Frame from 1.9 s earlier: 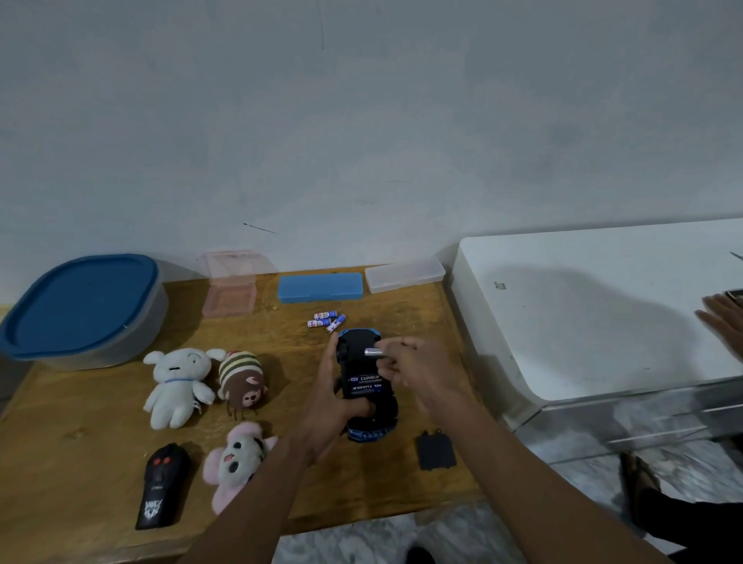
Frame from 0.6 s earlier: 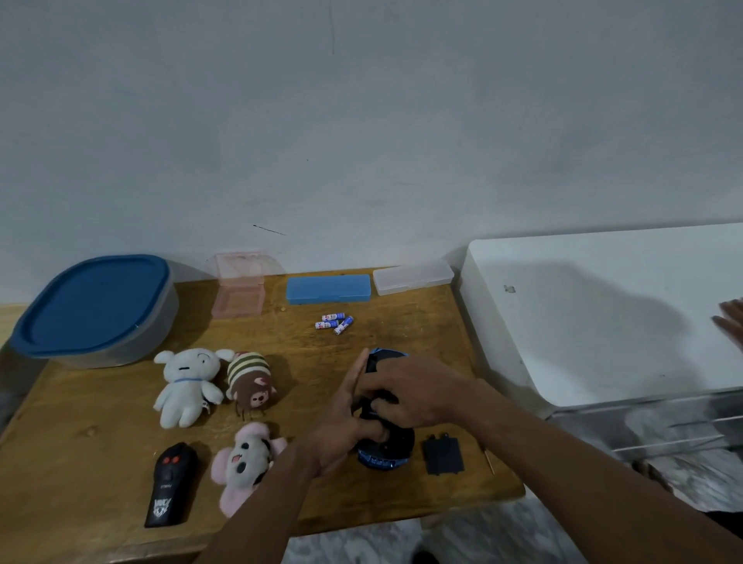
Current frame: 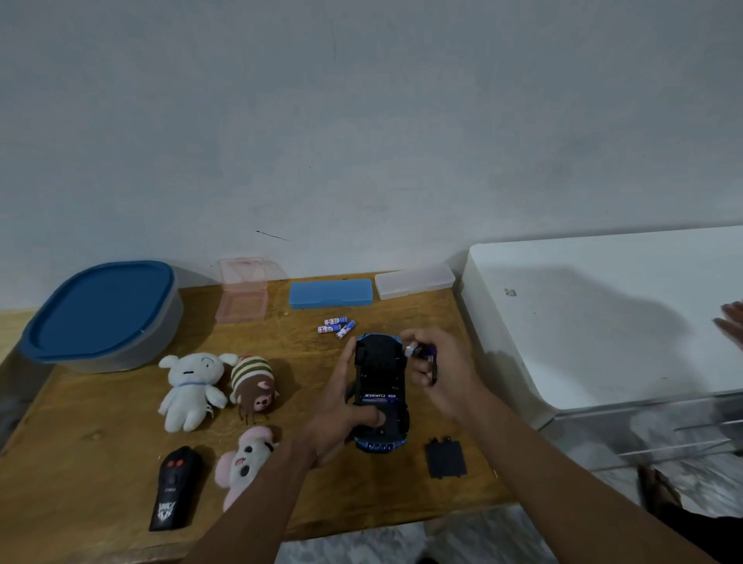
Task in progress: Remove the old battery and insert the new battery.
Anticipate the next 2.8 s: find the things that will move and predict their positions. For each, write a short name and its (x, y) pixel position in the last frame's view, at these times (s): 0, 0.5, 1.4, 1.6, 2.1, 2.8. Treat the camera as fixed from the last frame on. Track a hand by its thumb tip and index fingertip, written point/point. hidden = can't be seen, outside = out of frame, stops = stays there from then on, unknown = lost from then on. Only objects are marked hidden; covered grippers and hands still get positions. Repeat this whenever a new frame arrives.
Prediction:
black and blue toy car: (380, 392) (366, 389) (361, 390) (364, 391) (361, 401) (373, 421)
black AA battery: (378, 398) (369, 394) (361, 389) (361, 389) (416, 383) (450, 404)
left hand: (380, 425)/(362, 340) (379, 418)/(339, 335) (371, 420)/(335, 339) (371, 420)/(339, 339) (368, 432)/(339, 350) (380, 455)/(353, 373)
right hand: (414, 337)/(402, 340) (389, 381)/(389, 383) (371, 377)/(381, 380) (367, 372)/(370, 371) (398, 348)/(404, 366) (424, 355)/(438, 374)

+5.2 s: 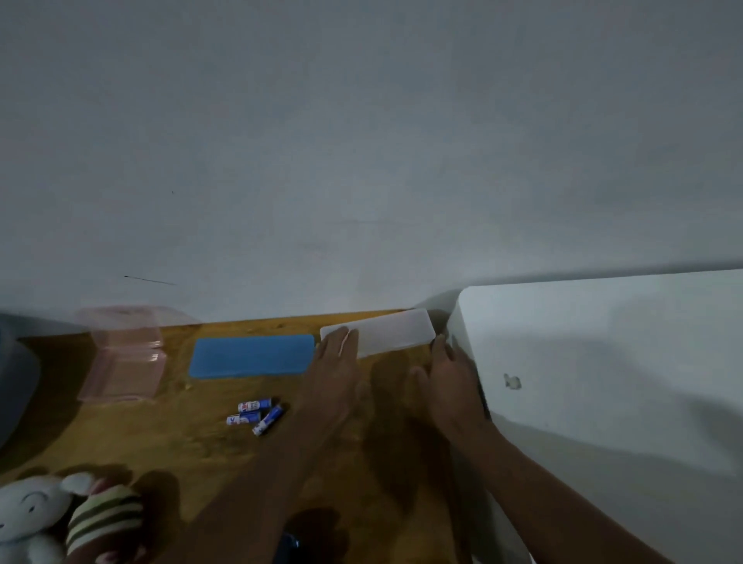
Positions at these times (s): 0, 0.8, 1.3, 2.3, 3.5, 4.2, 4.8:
translucent white plastic case: (378, 333) (370, 335) (371, 335) (370, 337) (361, 347) (378, 341) (373, 343)
black AA battery: hidden (430, 365) (434, 364) hidden hidden (381, 344) hidden
left hand: (368, 371)/(355, 322) (348, 357)/(361, 314) (348, 350)/(366, 313) (366, 351)/(384, 322) (366, 298)/(376, 296) (368, 320)/(378, 316) (330, 351)/(346, 324)
right hand: (415, 359)/(439, 331) (410, 351)/(421, 343) (415, 353)/(425, 351) (416, 352)/(424, 355) (357, 349)/(362, 333) (403, 321)/(401, 310) (405, 373)/(410, 348)

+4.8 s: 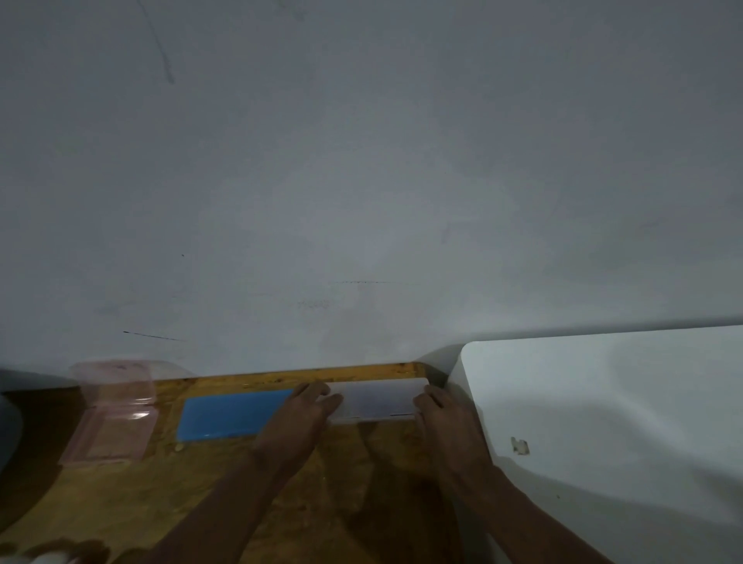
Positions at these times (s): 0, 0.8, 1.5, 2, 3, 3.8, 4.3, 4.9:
black and blue toy car: outside outside outside outside outside outside outside (202, 558)
left hand: (329, 409)/(347, 380) (315, 460)/(329, 421) (335, 415)/(341, 385) (345, 501)/(331, 441) outside outside outside outside/(150, 542)
right hand: (407, 434)/(413, 405) (413, 418)/(412, 401) (406, 417)/(412, 389) (377, 506)/(389, 462) outside outside outside outside

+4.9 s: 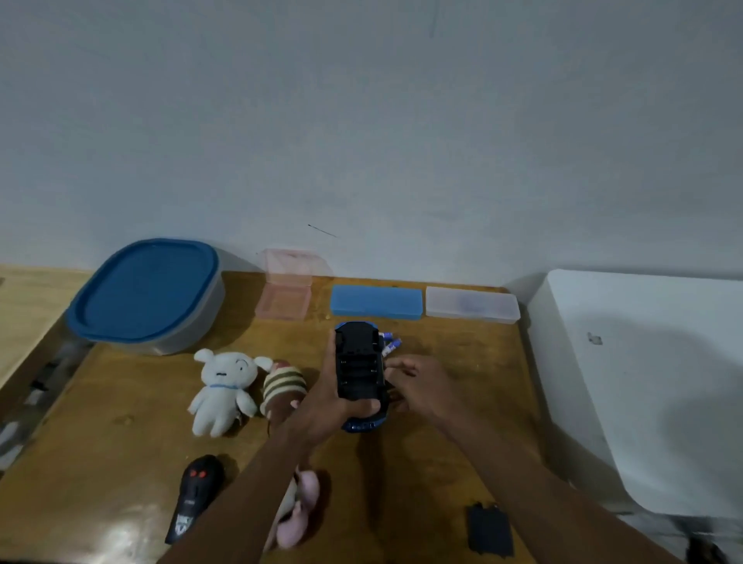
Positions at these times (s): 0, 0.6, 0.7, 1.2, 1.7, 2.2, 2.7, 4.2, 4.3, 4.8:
black and blue toy car: (360, 376) (339, 328) (340, 326) (334, 321) (338, 318) (341, 327) (364, 369) (354, 358) (354, 359) (361, 360)
blue and white AA battery: (391, 345) (385, 338) (384, 336) (379, 329) (384, 332) (391, 335) (448, 365) (288, 378) (282, 381) (289, 403)
blue and white AA battery: hidden hidden hidden hidden hidden (406, 357) (460, 380) hidden hidden hidden
blue and white AA battery: hidden hidden hidden hidden hidden (409, 364) (465, 389) hidden hidden hidden
left hand: (379, 405)/(361, 330) (338, 344)/(322, 284) (337, 340)/(321, 280) (332, 327)/(317, 276) (336, 325)/(317, 265) (340, 344)/(321, 282) (384, 404)/(352, 321) (351, 400)/(319, 308) (352, 405)/(315, 311) (362, 406)/(328, 314)
right hand: (389, 369)/(381, 363) (365, 330)/(381, 325) (365, 328)/(386, 322) (361, 330)/(380, 331) (384, 337)/(389, 329) (406, 342)/(400, 339) (447, 352)/(434, 351) (364, 337)/(370, 338) (359, 340)/(365, 341) (355, 348)/(375, 356)

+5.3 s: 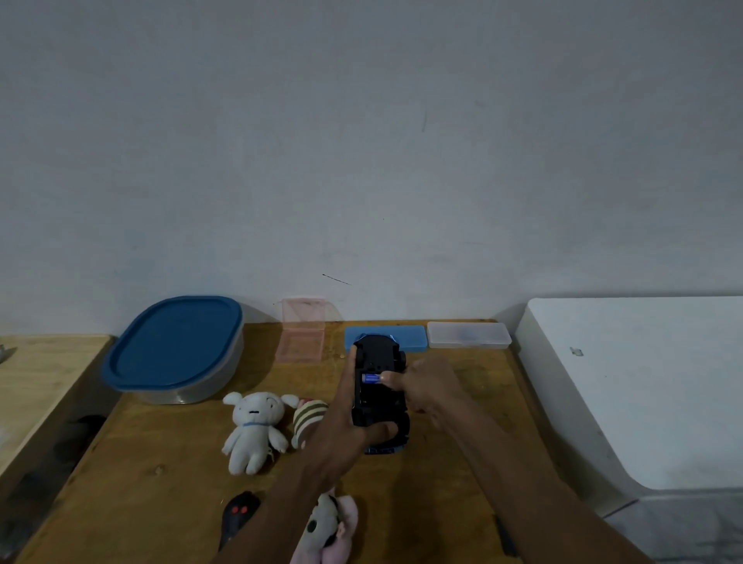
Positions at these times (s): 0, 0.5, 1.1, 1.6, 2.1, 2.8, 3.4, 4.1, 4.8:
black and blue toy car: (380, 392) (369, 405) (376, 401) (382, 394) (381, 397) (375, 396) (361, 385) (362, 394) (352, 387)
blue and white AA battery: hidden (424, 403) (435, 385) (430, 370) (403, 374) (380, 378) (359, 382) (352, 385) (352, 385)
blue and white AA battery: hidden (438, 405) hidden hidden (417, 375) hidden hidden (377, 394) (352, 390)
left hand: (392, 426)/(356, 347) (393, 439)/(356, 359) (402, 435)/(367, 358) (405, 422)/(379, 351) (400, 424)/(382, 356) (395, 427)/(354, 354) (381, 413)/(348, 346) (384, 421)/(355, 351) (368, 416)/(337, 348)
right hand: (379, 375)/(404, 386) (418, 393)/(411, 384) (426, 359)/(424, 379) (427, 361)/(419, 366) (386, 377)/(386, 365) (368, 391)/(359, 389) (380, 358)/(366, 365) (380, 366)/(381, 361) (366, 383)/(367, 369)

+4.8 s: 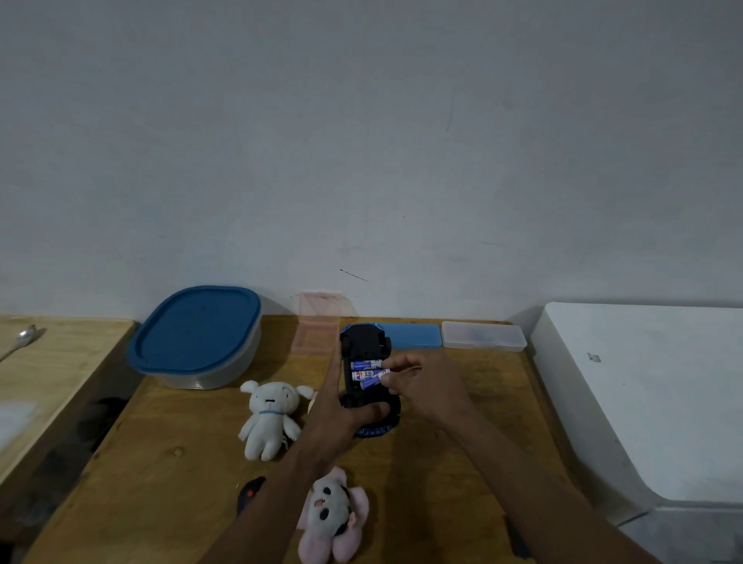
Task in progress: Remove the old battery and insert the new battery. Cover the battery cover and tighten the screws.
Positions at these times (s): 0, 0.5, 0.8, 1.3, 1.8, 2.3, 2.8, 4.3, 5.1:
black and blue toy car: (369, 379) (373, 378) (380, 376) (420, 401) (483, 445) (480, 478) (477, 484) (422, 432) (423, 431)
black battery cover: (515, 540) (515, 540) (515, 540) (515, 540) (515, 540) (517, 531) (516, 533) (420, 421) (420, 425)
blue and white AA battery: (374, 379) (372, 382) (377, 381) (540, 476) (540, 476) (540, 476) (540, 476) (540, 476) hidden
left hand: (384, 408)/(357, 340) (393, 408)/(362, 335) (395, 409)/(360, 334) (440, 433)/(414, 355) (490, 486)/(482, 402) (489, 517)/(470, 434) (489, 526)/(462, 438) (433, 466)/(419, 389) (432, 465)/(411, 386)
right hand: (383, 376)/(384, 363) (388, 374)/(387, 365) (387, 382)/(403, 367) (430, 405)/(444, 390) (526, 447)/(525, 442) (535, 555)/(521, 502) (534, 546)/(534, 511) (447, 416)/(446, 410) (444, 418)/(443, 413)

